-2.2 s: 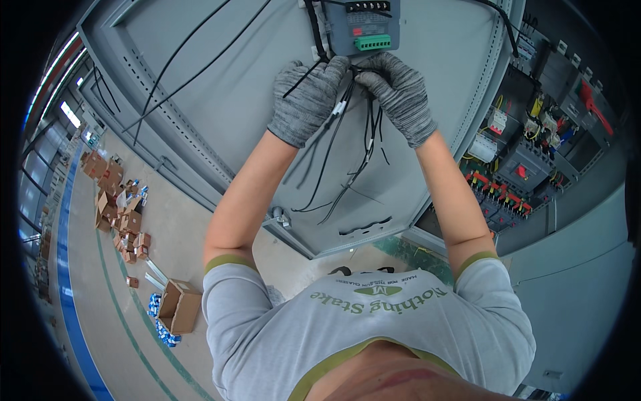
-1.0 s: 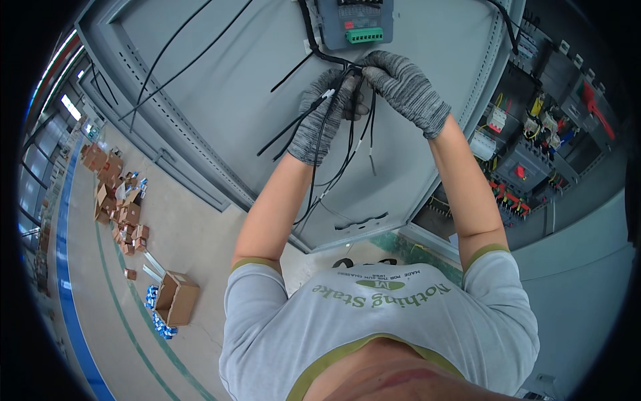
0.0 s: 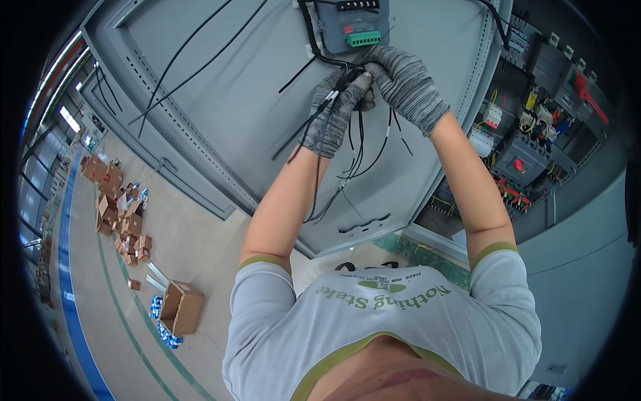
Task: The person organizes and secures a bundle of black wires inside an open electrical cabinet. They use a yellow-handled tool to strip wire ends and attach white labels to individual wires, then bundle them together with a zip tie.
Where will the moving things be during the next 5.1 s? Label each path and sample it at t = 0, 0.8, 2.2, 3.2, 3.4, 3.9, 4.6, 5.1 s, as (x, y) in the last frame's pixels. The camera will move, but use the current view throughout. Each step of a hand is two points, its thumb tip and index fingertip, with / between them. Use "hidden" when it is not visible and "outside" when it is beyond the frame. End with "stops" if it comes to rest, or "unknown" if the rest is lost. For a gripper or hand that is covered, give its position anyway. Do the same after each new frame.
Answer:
bundle of black wires with white labels: (353, 120) (357, 119) (368, 113) (359, 107) (356, 111) (360, 127) (372, 137) (379, 132)
black zip tie: (369, 54) (365, 111) (394, 113) (365, 94) (364, 92) (381, 89) (394, 115) (394, 118)
left hand: (368, 78)/(371, 80) (350, 80)/(352, 81) (353, 61)/(352, 58) (336, 59)/(337, 58) (319, 62)/(320, 63) (349, 84)/(343, 74) (363, 78)/(359, 69) (352, 110)/(357, 94)
right hand: (370, 64)/(366, 61) (376, 66)/(369, 63) (369, 51)/(364, 56) (358, 53)/(357, 52) (358, 55)/(361, 50) (388, 92)/(378, 91) (371, 141)/(362, 138) (379, 142)/(371, 141)

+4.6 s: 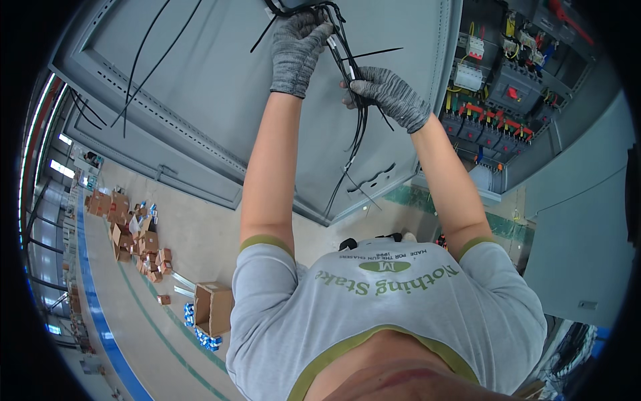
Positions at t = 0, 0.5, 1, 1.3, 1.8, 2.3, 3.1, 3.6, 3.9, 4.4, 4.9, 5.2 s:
bundle of black wires with white labels: (354, 78) (360, 73) (361, 67) (362, 66) (361, 64) (358, 61) (359, 65) (350, 70) (350, 77) (354, 89) (357, 92) (361, 85)
black zip tie: (371, 53) (372, 56) (369, 38) (362, 28) (347, 11) (345, 8) (345, 20) (355, 52) (354, 54) (334, 58) (345, 46) (341, 39)
left hand: (330, 26)/(326, 19) (326, 56)/(327, 39) (353, 99)/(375, 91) (341, 29)/(342, 28) (322, 11)/(324, 13) (317, 9)/(325, 8) (336, 47)/(336, 43) (342, 78)/(339, 70) (340, 75)/(326, 62) (359, 121)/(355, 113) (357, 117)/(352, 109) (361, 109)/(362, 107)
right hand: (352, 82)/(344, 83) (362, 82)/(354, 84) (368, 71)/(360, 79) (363, 67)/(355, 76) (362, 68)/(355, 75) (360, 69)/(352, 77) (360, 69)/(353, 76) (359, 75)/(347, 74) (366, 88)/(356, 80) (366, 101)/(365, 99) (362, 106)/(363, 105) (365, 100)/(362, 99)

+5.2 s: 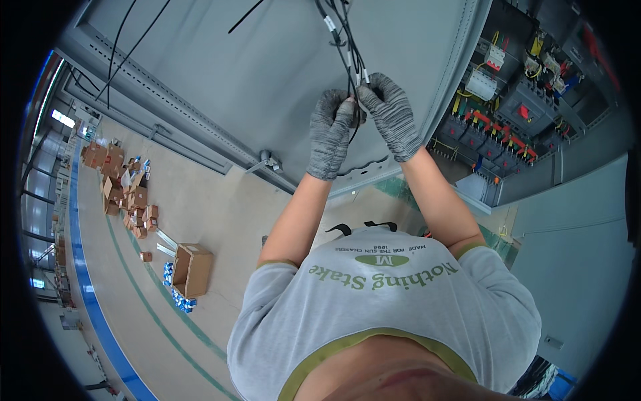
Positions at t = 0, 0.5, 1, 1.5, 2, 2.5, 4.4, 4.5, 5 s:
bundle of black wires with white labels: (357, 74) (350, 75) (353, 67) (352, 63) (353, 59) (332, 85) (384, 91) (383, 89) (352, 72)
black zip tie: (343, 23) (331, 22) (335, 16) (346, 3) (348, 2) hidden hidden hidden hidden
left hand: (351, 101)/(354, 98) (347, 99)/(354, 99) (354, 94)/(367, 93) (350, 89)/(364, 90) (368, 84)/(373, 85) (336, 126)/(320, 97) (399, 183)/(402, 194) (396, 181)/(399, 193) (372, 183)/(368, 166)
right hand: (358, 91)/(356, 89) (355, 93)/(345, 91) (352, 78)/(339, 82) (354, 73)/(341, 75) (343, 18)/(334, 22) (354, 98)/(343, 85) (390, 105)/(375, 119) (388, 122)/(378, 138) (354, 71)/(350, 81)

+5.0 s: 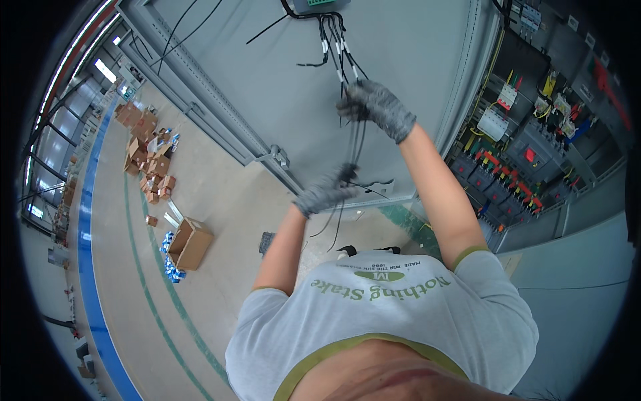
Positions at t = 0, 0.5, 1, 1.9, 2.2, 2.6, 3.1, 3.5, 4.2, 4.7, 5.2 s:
bundle of black wires with white labels: (353, 88) (346, 80) (352, 79) (346, 80) (344, 80) (354, 83) (359, 111) (358, 124) (336, 157) stops
black zip tie: hidden hidden (358, 41) (360, 82) (355, 89) hidden hidden hidden hidden hidden hidden
left hand: (355, 189)/(357, 174) (325, 40)/(323, 44) (340, 41)/(335, 44) (330, 30)/(333, 37) (330, 28)/(330, 28) (332, 31)/(335, 31) (332, 24)/(336, 30) (339, 22)/(342, 29) (377, 224)/(379, 218) (339, 275)/(344, 269) (340, 272)/(344, 269)
right hand: (350, 86)/(348, 95) (345, 63)/(336, 64) (339, 56)/(333, 59) (333, 59)/(335, 65) (332, 59)/(333, 66) (333, 57)/(325, 66) (338, 53)/(339, 56) (337, 49)/(332, 61) (421, 316)/(415, 314) (412, 287)/(421, 288) (421, 282)/(427, 282)

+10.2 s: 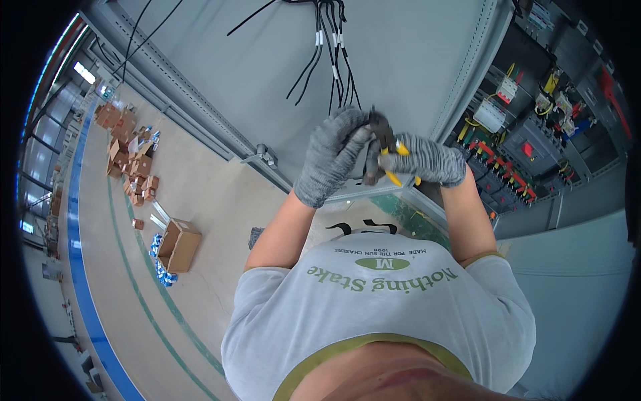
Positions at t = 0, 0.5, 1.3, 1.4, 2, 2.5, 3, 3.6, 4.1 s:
bundle of black wires with white labels: (335, 72) (333, 73) (338, 69) (340, 68) (344, 66) (344, 66) (341, 69) (306, 56) (295, 54)
yellow-handled cutting pliers: (390, 148) (369, 64) (377, 70) (379, 71) (381, 42) (365, 38) (372, 64) (318, 67) (309, 46)
left hand: (369, 131)/(373, 115) (326, 87)/(308, 66) (337, 74)/(336, 69) (344, 75)/(339, 70) (348, 73)/(345, 67) (346, 63)/(345, 57) (341, 77)/(336, 67) (299, 67)/(302, 57) (305, 71)/(300, 59)
right hand: (381, 164)/(373, 169) (350, 78)/(351, 68) (351, 79)/(359, 76) (354, 77)/(365, 74) (353, 51)/(361, 52) (342, 47)/(353, 43) (356, 69)/(364, 62) (310, 75)/(322, 67) (302, 72)/(315, 66)

